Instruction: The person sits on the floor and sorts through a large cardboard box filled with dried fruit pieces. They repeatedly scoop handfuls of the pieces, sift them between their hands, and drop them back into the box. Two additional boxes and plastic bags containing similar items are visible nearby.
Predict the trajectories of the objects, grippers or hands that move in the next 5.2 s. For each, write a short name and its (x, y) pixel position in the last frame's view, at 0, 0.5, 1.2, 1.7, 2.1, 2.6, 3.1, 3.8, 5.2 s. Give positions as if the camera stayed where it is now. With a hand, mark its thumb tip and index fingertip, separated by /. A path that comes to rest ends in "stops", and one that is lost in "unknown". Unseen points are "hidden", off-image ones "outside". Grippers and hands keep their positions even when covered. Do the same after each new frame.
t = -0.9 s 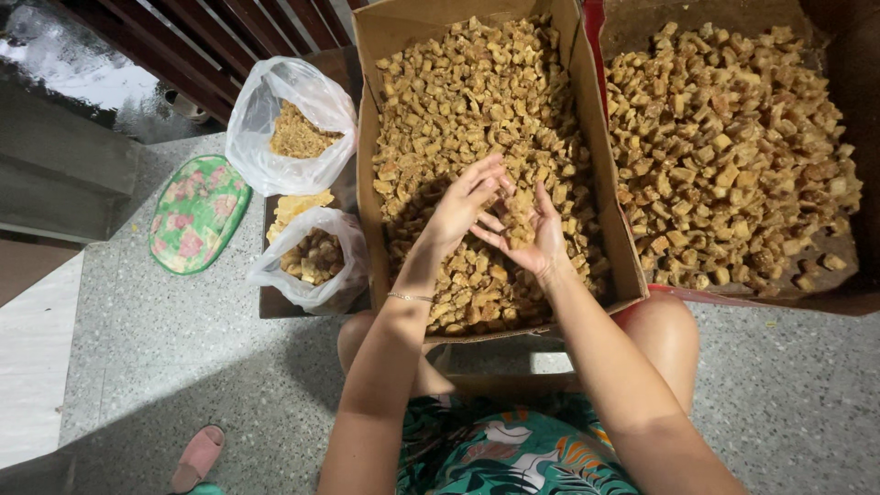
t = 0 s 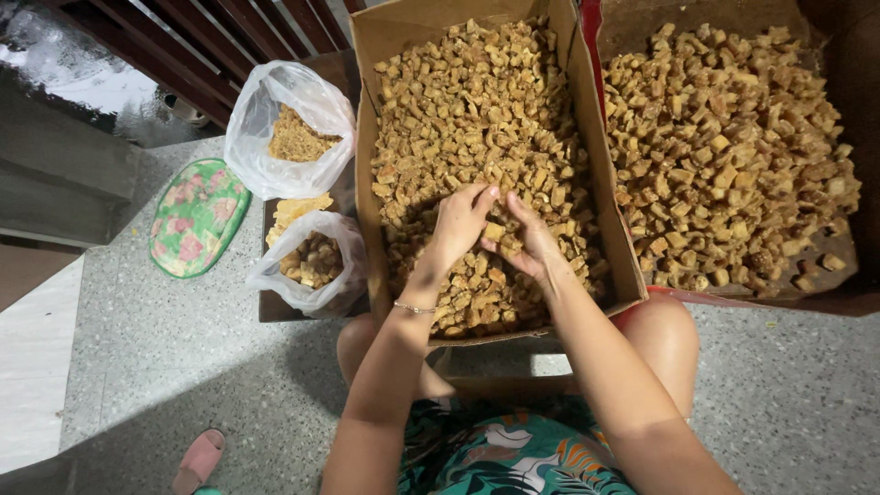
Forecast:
handful of dried fruit pieces: (503, 234) (520, 224) (501, 224) (517, 213) (520, 222) (505, 220) (506, 227) (636, 152) hidden
left hand: (491, 191)/(493, 190) (514, 231)/(520, 208) (489, 192)/(488, 184) (501, 207)/(510, 183) (520, 209)/(521, 201) (492, 192)/(495, 180) (494, 195)/(497, 176) (459, 195)/(471, 182) (443, 212)/(439, 193)
right hand: (511, 193)/(492, 195) (542, 182)/(512, 179) (508, 193)/(496, 188) (536, 186)/(515, 184) (534, 187)/(513, 191) (517, 190)/(501, 186) (506, 197)/(496, 191) (657, 117)/(657, 120) (523, 186)/(519, 180)

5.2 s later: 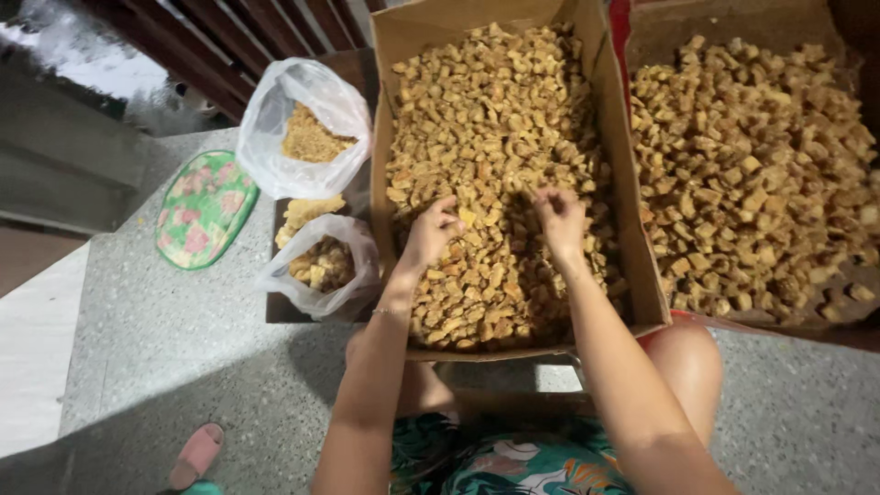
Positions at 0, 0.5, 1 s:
left hand: (459, 221)/(456, 201) (306, 205)/(306, 203) (477, 227)/(490, 207)
right hand: (542, 198)/(538, 192) (543, 221)/(541, 216) (560, 204)/(560, 197)

